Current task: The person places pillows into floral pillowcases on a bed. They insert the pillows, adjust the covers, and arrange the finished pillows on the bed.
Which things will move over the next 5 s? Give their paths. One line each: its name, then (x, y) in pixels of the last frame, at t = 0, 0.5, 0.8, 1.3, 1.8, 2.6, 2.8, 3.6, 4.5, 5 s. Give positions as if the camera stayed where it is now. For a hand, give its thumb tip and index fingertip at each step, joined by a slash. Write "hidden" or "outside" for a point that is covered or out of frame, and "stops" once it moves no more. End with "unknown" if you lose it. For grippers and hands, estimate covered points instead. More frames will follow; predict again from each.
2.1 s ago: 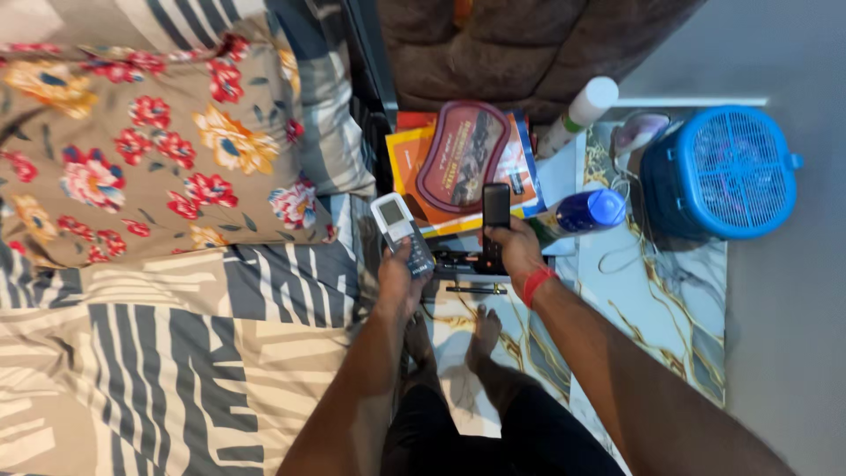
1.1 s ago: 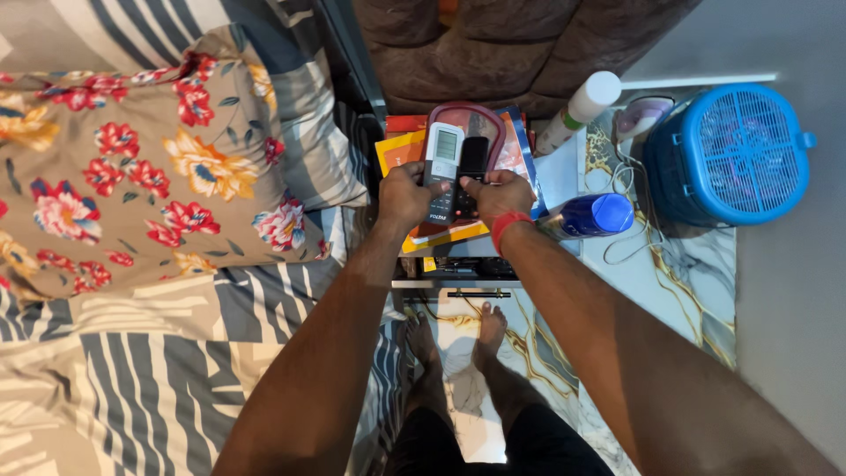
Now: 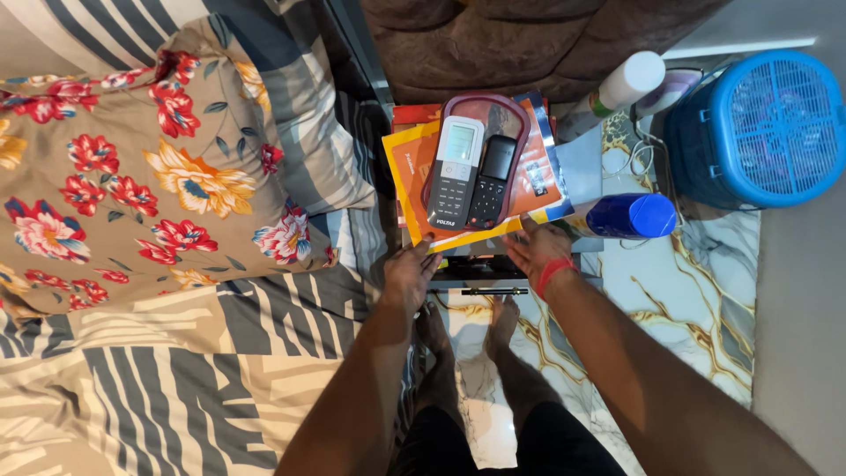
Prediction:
stack of books with orange cover: (476, 185) (466, 172) (471, 167) (481, 171) (482, 187) stops
grey nightstand drawer: (489, 282) (489, 282) (489, 282) (489, 282) (489, 282) (518, 269) outside stops
blue-capped powder bottle: (624, 217) (624, 217) (624, 217) (624, 217) (624, 217) (624, 217) (605, 229) (583, 181) outside outside
left hand: (424, 240)/(426, 239) (399, 226)/(399, 226) (395, 217)/(384, 213) (411, 226)/(410, 217) (375, 274)/(378, 276) (376, 259)/(395, 258) (403, 251)/(382, 234) (401, 256)/(389, 238) (369, 236)/(311, 213) (467, 313)/(473, 296)
right hand: (525, 215)/(525, 221) (506, 220)/(512, 225) (504, 220)/(511, 223) (538, 215)/(529, 209) (565, 279)/(554, 291) (575, 256)/(609, 248) (564, 245)/(589, 225) (545, 213)/(584, 201) unknown

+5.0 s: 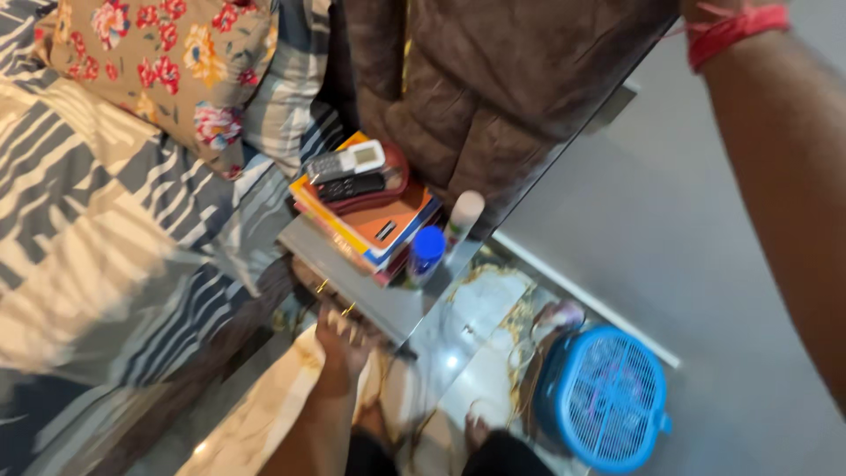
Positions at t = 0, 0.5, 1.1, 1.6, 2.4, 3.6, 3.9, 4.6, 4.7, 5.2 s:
grey nightstand with tall brown padded back panel: (476, 93) (441, 68) (424, 74) (444, 127) (464, 130) (459, 129) (458, 126) (457, 121) stops
left hand: (324, 313)/(340, 316) (340, 332)/(351, 331) (365, 326)/(366, 328) (376, 148)/(331, 111) (494, 34)/outside (489, 12)/outside (500, 15)/outside (490, 5)/outside outside (492, 3)/outside
right hand: (598, 2)/outside outside outside (520, 14)/outside (495, 50)/outside (495, 42)/outside (501, 34)/outside (507, 46)/outside stops

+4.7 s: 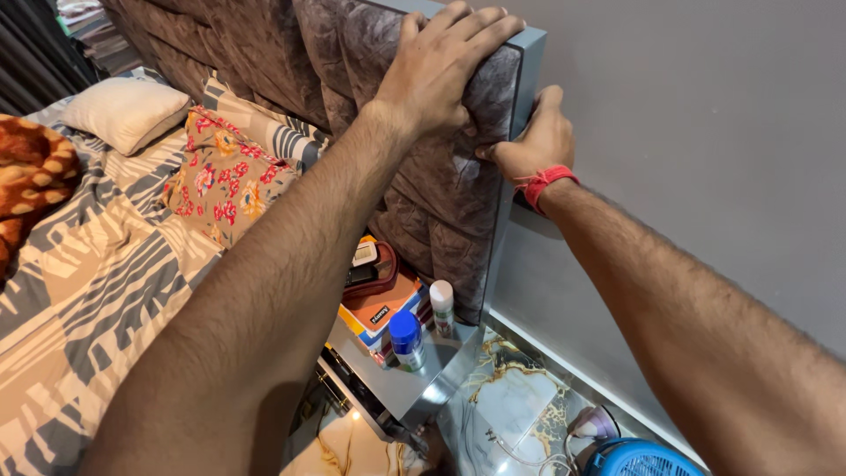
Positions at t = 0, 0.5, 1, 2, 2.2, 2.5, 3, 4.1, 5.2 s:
grey nightstand drawer: (352, 391) (352, 391) (352, 391) (352, 391) (352, 391) (352, 391) (352, 391) (394, 378) (394, 372)
grey nightstand with tall brown padded back panel: (434, 205) (433, 200) (439, 200) (431, 187) (431, 190) (432, 188) (441, 133) stops
left hand: (460, 118)/(514, 22) (465, 121)/(524, 21) (478, 106)/(534, 11) (498, 127)/(483, 21) (503, 127)/(489, 20) (504, 125)/(491, 18) (436, 183)/(394, 109) (343, 347)/(361, 374) (365, 332)/(383, 352)
right hand: (477, 151)/(534, 110) (480, 151)/(537, 113) (490, 145)/(546, 107) (492, 159)/(545, 105) (493, 161)/(541, 108) (494, 157)/(546, 102) (468, 232)/(493, 219) (444, 424)/(424, 428) (466, 428)/(447, 415)

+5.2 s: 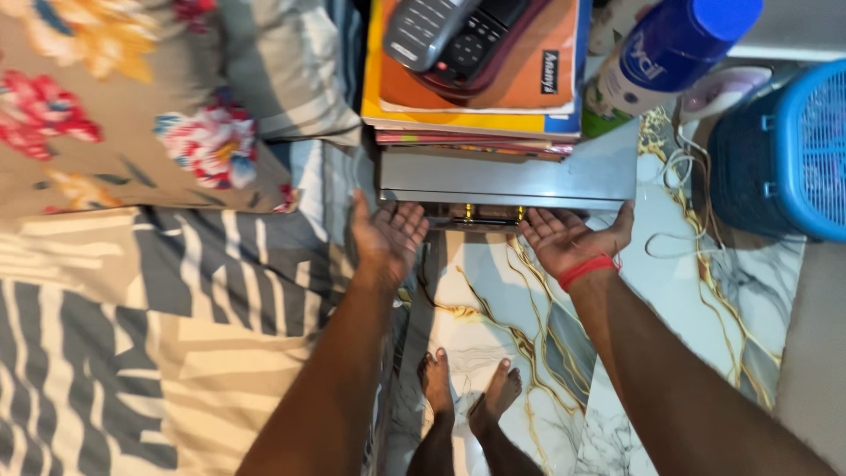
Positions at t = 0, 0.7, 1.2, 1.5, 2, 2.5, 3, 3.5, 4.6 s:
grey nightstand drawer: (492, 209) (468, 453) hidden hidden hidden hidden hidden hidden hidden
left hand: (356, 192)/(396, 201) outside unknown
right hand: (631, 201)/(555, 209) outside/(190, 402) unknown

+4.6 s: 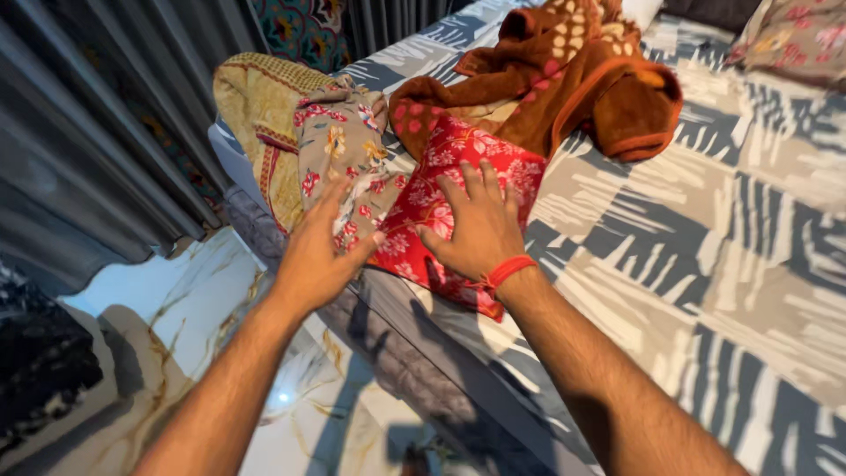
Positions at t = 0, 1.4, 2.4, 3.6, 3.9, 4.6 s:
red satin floral pillow: (463, 205) (461, 188) (453, 196) (500, 229) (465, 228) (430, 237)
beige floral pillowcase: (344, 159) (344, 159) (358, 118) (382, 125) (377, 137) (379, 130)
left hand: (376, 240)/(342, 177) (443, 190)/(431, 171) (395, 183)/(389, 175) (416, 214)/(405, 203) (401, 213)/(398, 215) (380, 153)/(379, 159)
right hand: (422, 234)/(445, 179) (496, 192)/(542, 199) (451, 176)/(487, 181) (480, 258)/(508, 228) (451, 261)/(467, 229) (430, 266)/(434, 240)

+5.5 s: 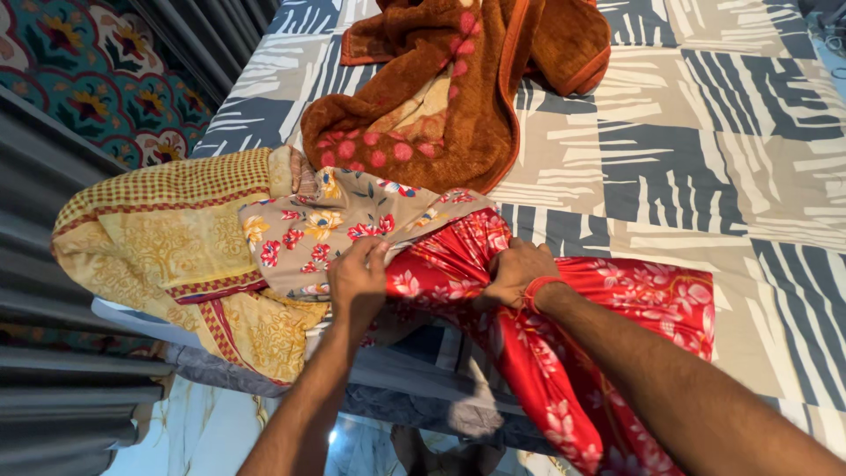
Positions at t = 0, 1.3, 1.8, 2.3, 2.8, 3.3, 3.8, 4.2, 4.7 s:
red satin floral pillow: (542, 317) (539, 312) (592, 286) (660, 281) (656, 245) (612, 262) (591, 271) (628, 297) (577, 223)
beige floral pillowcase: (337, 225) (501, 99) (566, 63) (572, 70) outside (648, 19) (610, 11) (601, 63) (621, 11)
left hand: (383, 244)/(383, 245) (480, 243)/(476, 247) (487, 215)/(468, 148) (446, 244)/(456, 227) (660, 159)/(608, 60) (657, 209)/(642, 217) (567, 134)/(583, 81) (632, 278)/(646, 271) (481, 164)/(482, 151)
right hand: (478, 309)/(494, 281) (570, 156)/(564, 175) (630, 132)/(595, 137) (664, 115)/(624, 120) (681, 81)/(638, 87) (703, 50)/(660, 62) (653, 62)/(624, 70) (593, 51)/(602, 50) outside

